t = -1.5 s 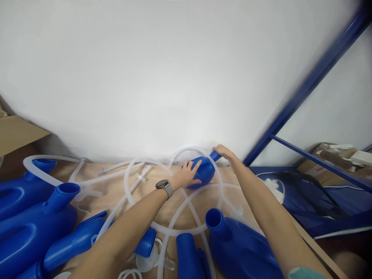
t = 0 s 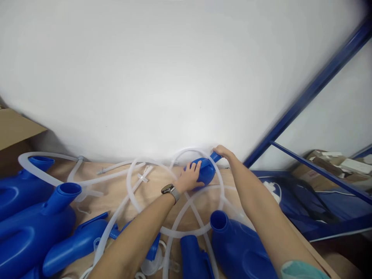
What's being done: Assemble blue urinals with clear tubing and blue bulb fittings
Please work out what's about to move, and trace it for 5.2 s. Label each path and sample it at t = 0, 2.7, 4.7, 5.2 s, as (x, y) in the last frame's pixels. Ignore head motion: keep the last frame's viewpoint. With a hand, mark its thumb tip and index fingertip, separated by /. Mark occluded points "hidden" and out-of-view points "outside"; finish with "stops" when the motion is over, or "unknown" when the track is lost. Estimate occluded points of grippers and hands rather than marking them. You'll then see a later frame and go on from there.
blue urinal bottle: (202, 170) (171, 154) (219, 174) (219, 174)
left hand: (203, 184)/(201, 161) (188, 155)/(189, 152) unknown

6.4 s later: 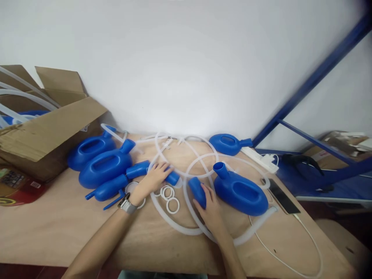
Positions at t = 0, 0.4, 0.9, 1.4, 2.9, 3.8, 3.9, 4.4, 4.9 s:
blue bulb fitting: (170, 176) (169, 175) (194, 196) (195, 191) (189, 210) (181, 158) stops
white plastic ring: hidden hidden hidden (167, 188) (178, 209) hidden hidden hidden hidden
left hand: (165, 180)/(175, 169) (170, 186)/(167, 166) (171, 204)/(178, 186) (167, 191)/(171, 181) (175, 220)/(183, 192) (110, 194)/(104, 181) (110, 195)/(103, 182) (113, 195)/(106, 180) (124, 188)/(123, 181)
right hand: (197, 198)/(200, 185) (186, 204)/(192, 185) (193, 206)/(204, 190) (195, 199)/(203, 185) (190, 204)/(189, 197) (181, 163)/(186, 157) (180, 168)/(183, 158) (192, 173)/(190, 165) (225, 177)/(232, 168)

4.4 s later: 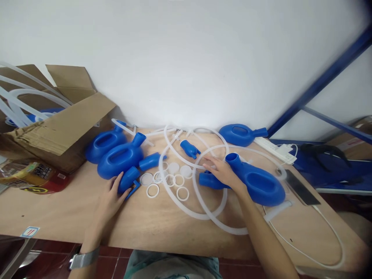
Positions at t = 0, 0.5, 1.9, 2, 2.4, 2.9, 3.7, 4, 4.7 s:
blue urinal bottle: (260, 184) (257, 183) (235, 187) (235, 187) (231, 188) (233, 191) (232, 190) stops
left hand: (129, 185)/(122, 172) (139, 179)/(137, 173) (213, 181)/(221, 168) (213, 180)/(222, 169) (217, 150)/(220, 157) (239, 185)/(246, 173) (175, 170)/(177, 168) (160, 184)/(166, 172) (168, 167)/(176, 164)
right hand: (204, 164)/(201, 157) (239, 167)/(246, 159) (230, 182)/(228, 171) (230, 182)/(228, 171) (225, 186)/(224, 172) stops

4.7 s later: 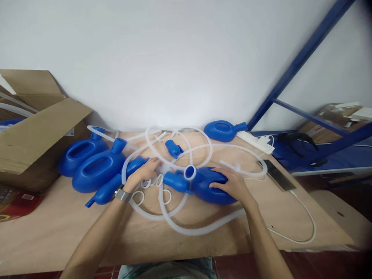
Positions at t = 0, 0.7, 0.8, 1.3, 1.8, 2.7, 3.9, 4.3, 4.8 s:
blue bulb fitting: (173, 148) (173, 148) (174, 148) (168, 139) (188, 179) (193, 222) (179, 216) (181, 209) (179, 198)
clear cap with strap: (158, 166) (152, 163) (151, 161) (124, 165) (160, 181) (159, 209) (155, 219) (160, 209) (165, 197)
left hand: (154, 171)/(162, 166) (155, 168)/(155, 155) (154, 165)/(151, 151) (125, 166)/(124, 159) (162, 192)/(159, 170) (150, 195)/(177, 184) (159, 181)/(174, 187) (161, 174)/(175, 189) (171, 192)/(175, 192)
right hand: (210, 181)/(210, 169) (193, 147)/(192, 148) (175, 146)/(180, 148) (174, 146)/(167, 132) (194, 179)/(175, 181) (199, 259)/(192, 238) (178, 233)/(176, 220) (184, 218)/(177, 222) (181, 218)/(191, 177)

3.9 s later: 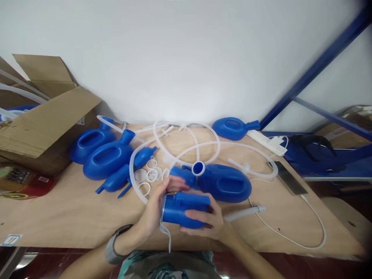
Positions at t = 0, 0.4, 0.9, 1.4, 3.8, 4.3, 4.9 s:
blue bulb fitting: (186, 210) (187, 203) (187, 193) (184, 194) (187, 141) stops
clear cap with strap: (163, 211) (167, 202) (173, 191) (175, 198) hidden (177, 143) (177, 143)
clear tube with cap: (160, 208) (160, 208) (160, 208) (160, 208) (160, 208) (158, 207) (144, 215)
left hand: (169, 174)/(183, 182) (169, 167)/(182, 184) (180, 186)/(183, 186) (179, 193)/(184, 188) (184, 137)/(181, 134) (157, 135)/(153, 131) (141, 143)/(137, 136)
right hand: (185, 226)/(184, 214) (190, 213)/(185, 215) (189, 213)/(201, 173) (181, 204)/(184, 183) (219, 183)/(222, 168) (217, 182)/(222, 167) (217, 182)/(222, 165)

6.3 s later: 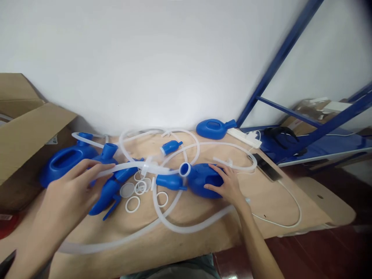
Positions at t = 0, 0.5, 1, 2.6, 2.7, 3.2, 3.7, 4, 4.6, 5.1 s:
blue urinal bottle: (206, 181) (206, 181) (206, 181) (206, 185) (206, 185) (209, 191) (208, 197) stops
clear tube with cap: (102, 246) (136, 233) (140, 247) (138, 223) (137, 223) (118, 215) (127, 209) (126, 209) (128, 198) (126, 200)
left hand: (106, 174)/(116, 168) (134, 170)/(142, 166) (169, 170)/(165, 170) (179, 185)/(188, 168) (180, 185)/(188, 166) (185, 196)/(190, 184) (193, 179)/(188, 170) (193, 182)/(191, 172) (193, 190)/(194, 178) (189, 181)/(189, 172)
right hand: (204, 182)/(208, 165) (204, 183)/(208, 165) (204, 184)/(207, 166) (201, 190)/(206, 170) (201, 190)/(206, 170) (204, 193)/(209, 173) (201, 205)/(209, 181) (201, 206)/(209, 182) (202, 205)/(208, 182) (201, 203)/(207, 180)

